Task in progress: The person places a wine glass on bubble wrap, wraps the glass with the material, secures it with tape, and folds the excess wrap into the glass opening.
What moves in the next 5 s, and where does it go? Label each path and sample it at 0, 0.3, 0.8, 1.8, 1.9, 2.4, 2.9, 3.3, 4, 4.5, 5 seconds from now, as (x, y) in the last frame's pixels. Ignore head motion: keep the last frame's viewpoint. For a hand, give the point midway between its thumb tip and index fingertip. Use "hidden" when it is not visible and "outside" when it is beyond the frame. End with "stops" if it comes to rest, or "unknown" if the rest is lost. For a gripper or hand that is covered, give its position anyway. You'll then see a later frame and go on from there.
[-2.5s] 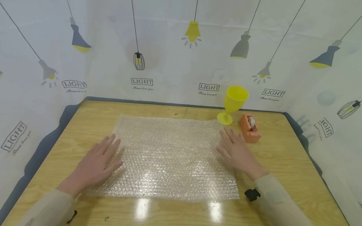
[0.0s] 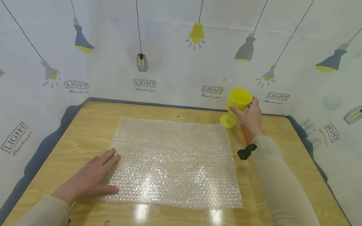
yellow plastic wine glass: (236, 106) (236, 106) (238, 106) (235, 104) (234, 105) (229, 111) (228, 114) (228, 117) (224, 117) (221, 119) (218, 120)
right hand: (238, 101) (238, 102) (240, 101) (236, 99) (234, 100) (230, 106) (230, 109) (229, 111) (226, 113) (223, 113) (220, 115)

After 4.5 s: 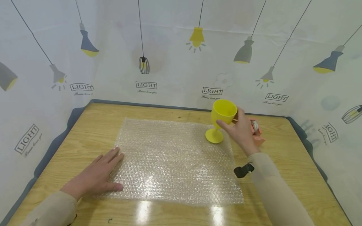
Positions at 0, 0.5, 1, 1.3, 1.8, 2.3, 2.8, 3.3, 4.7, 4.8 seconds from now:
yellow plastic wine glass: (221, 119) (218, 121) (215, 122) (213, 124) (209, 125) (207, 126) (207, 126) (205, 127) (194, 131) (193, 131)
right hand: (223, 114) (220, 116) (217, 116) (214, 118) (210, 119) (209, 120) (208, 120) (206, 121) (195, 125) (195, 125)

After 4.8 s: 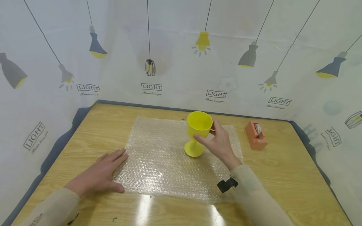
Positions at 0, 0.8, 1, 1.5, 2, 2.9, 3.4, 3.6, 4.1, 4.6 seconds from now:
yellow plastic wine glass: (198, 132) (188, 134) (186, 135) (177, 138) (169, 140) (154, 146) (149, 148) (146, 149) (142, 149) (138, 150)
right hand: (199, 126) (190, 128) (188, 128) (178, 130) (171, 132) (155, 138) (149, 140) (147, 140) (143, 140) (141, 139)

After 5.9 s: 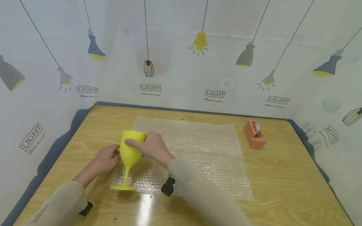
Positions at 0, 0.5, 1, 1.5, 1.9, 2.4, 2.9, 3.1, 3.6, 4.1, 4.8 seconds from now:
yellow plastic wine glass: (130, 155) (131, 155) (131, 157) (131, 158) (132, 158) (133, 158) (137, 158) (139, 158) (142, 159) (144, 159) (148, 159)
left hand: (125, 149) (124, 148) (124, 146) (125, 145) (125, 144) (127, 142) (134, 141) (138, 142) (143, 141) (138, 140) (141, 142)
right hand: (137, 143) (135, 143) (136, 143) (135, 143) (136, 144) (138, 145) (144, 144) (146, 143) (149, 144) (152, 145) (158, 146)

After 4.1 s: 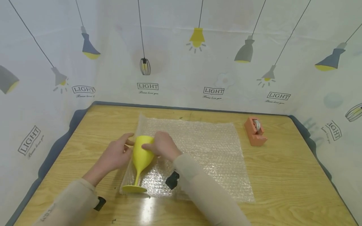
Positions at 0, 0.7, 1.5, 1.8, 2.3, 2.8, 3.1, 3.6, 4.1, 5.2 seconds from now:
yellow plastic wine glass: (142, 159) (146, 159) (152, 159) (154, 159) (156, 160) (159, 160) (160, 160) (161, 159) (161, 158) (165, 158)
left hand: (136, 140) (139, 142) (147, 143) (150, 143) (153, 143) (157, 143) (159, 144) (160, 143) (161, 143) (168, 144)
right hand: (150, 145) (156, 145) (163, 149) (166, 150) (168, 150) (170, 150) (170, 150) (170, 149) (170, 150) (173, 148)

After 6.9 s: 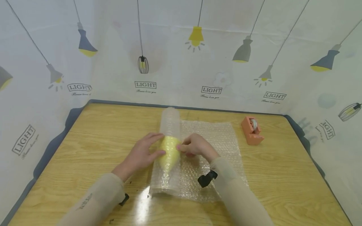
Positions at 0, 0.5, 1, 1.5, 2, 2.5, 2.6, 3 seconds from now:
yellow plastic wine glass: (169, 158) (172, 158) (173, 159) (174, 159) (175, 159) stops
left hand: (166, 142) (171, 142) (174, 143) (177, 143) (179, 143) (177, 143) (176, 143) (172, 143)

